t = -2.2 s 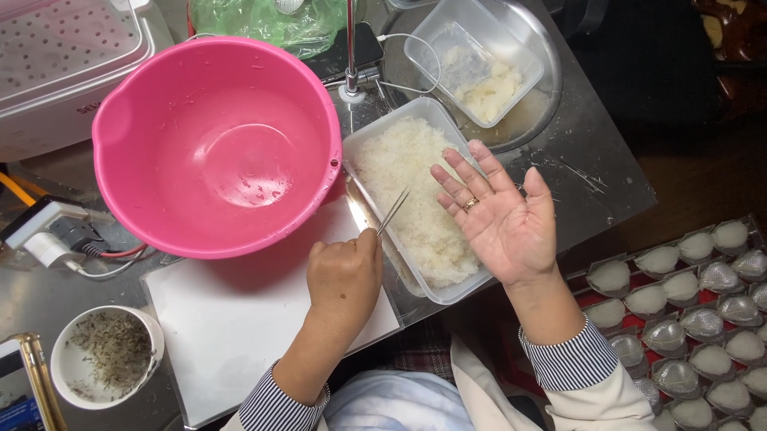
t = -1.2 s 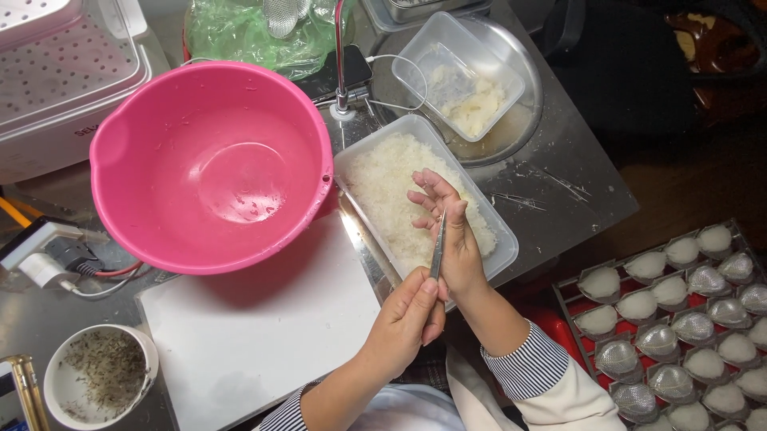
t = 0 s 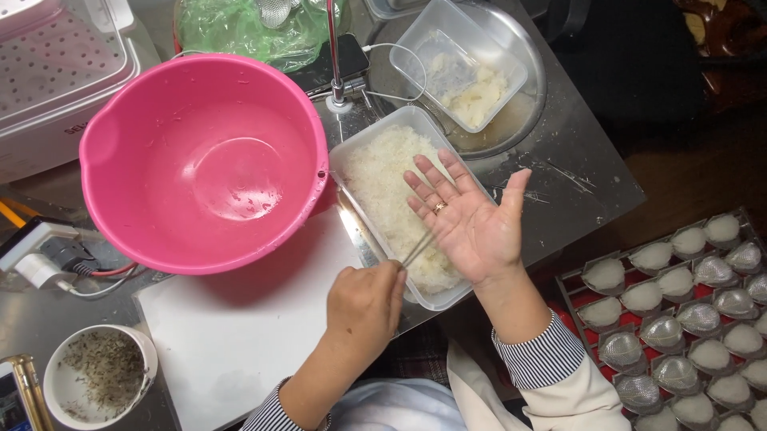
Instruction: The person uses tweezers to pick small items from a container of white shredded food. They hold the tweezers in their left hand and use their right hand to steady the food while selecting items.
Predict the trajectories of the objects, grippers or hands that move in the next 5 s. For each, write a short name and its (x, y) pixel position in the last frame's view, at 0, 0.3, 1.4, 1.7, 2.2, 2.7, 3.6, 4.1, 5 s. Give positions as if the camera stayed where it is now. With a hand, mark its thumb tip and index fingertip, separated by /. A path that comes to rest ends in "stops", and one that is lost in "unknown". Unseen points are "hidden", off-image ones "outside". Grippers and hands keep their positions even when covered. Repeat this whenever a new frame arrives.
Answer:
metal tweezers: (413, 254) (445, 262) (418, 252) (424, 263) (396, 247) (393, 242) (393, 238) (369, 222) (399, 231)
left hand: (401, 273)/(396, 281) (424, 278)/(412, 296) (397, 275)/(389, 302) (415, 278)/(402, 302) (386, 267)/(371, 288) (373, 264)/(363, 285) (378, 260)/(377, 263) (357, 247)/(359, 256) (384, 257)/(383, 256)
right hand: (529, 170)/(439, 150) (536, 182)/(429, 149) (554, 271)/(496, 139) (517, 282)/(469, 151) (576, 253)/(501, 144) (562, 226)/(479, 146) (521, 289)/(448, 169) (396, 277)/(398, 266) (500, 188)/(431, 186)

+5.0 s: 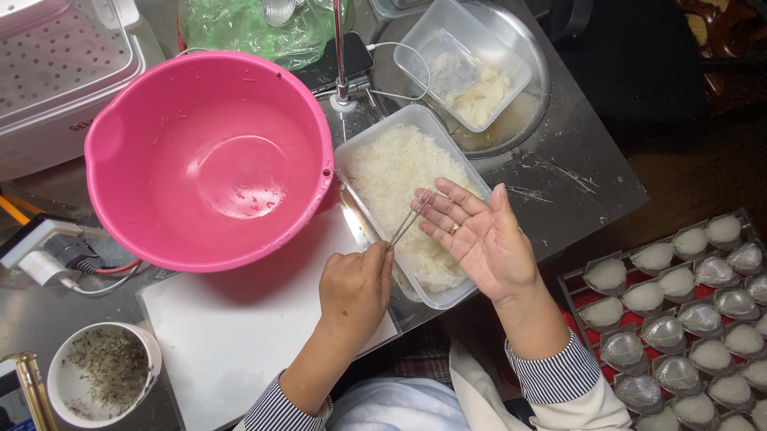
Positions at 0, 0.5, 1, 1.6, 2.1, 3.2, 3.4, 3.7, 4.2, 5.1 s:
metal tweezers: (403, 227) (386, 229) (401, 220) (390, 241) (388, 230) (402, 221) (397, 221) (392, 218) (392, 214) (385, 236)
left hand: (388, 253)/(387, 252) (374, 254)/(372, 261) (385, 245)/(383, 253) (368, 263)/(371, 286) (370, 264)/(377, 249) (386, 248)/(386, 247) (381, 245)/(379, 246) (378, 244)/(378, 247) (377, 240)/(374, 249) (371, 260)/(368, 259)
right hand: (505, 184)/(436, 182) (543, 189)/(438, 181) (540, 187)/(422, 189) (433, 213)/(430, 211) (422, 225)/(413, 201) (445, 239)/(439, 181) (458, 234)/(459, 164) (497, 223)/(469, 158) (514, 198)/(453, 167) (520, 188)/(456, 164)

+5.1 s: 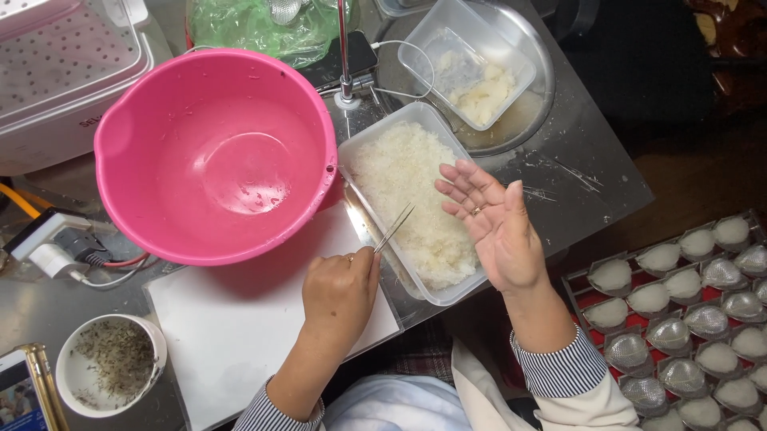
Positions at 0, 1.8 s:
metal tweezers: (388, 233) (209, 356)
left hand: (374, 257)/(371, 256) (332, 357)/(304, 318)
right hand: (523, 185)/(459, 162) (462, 182)/(470, 184)

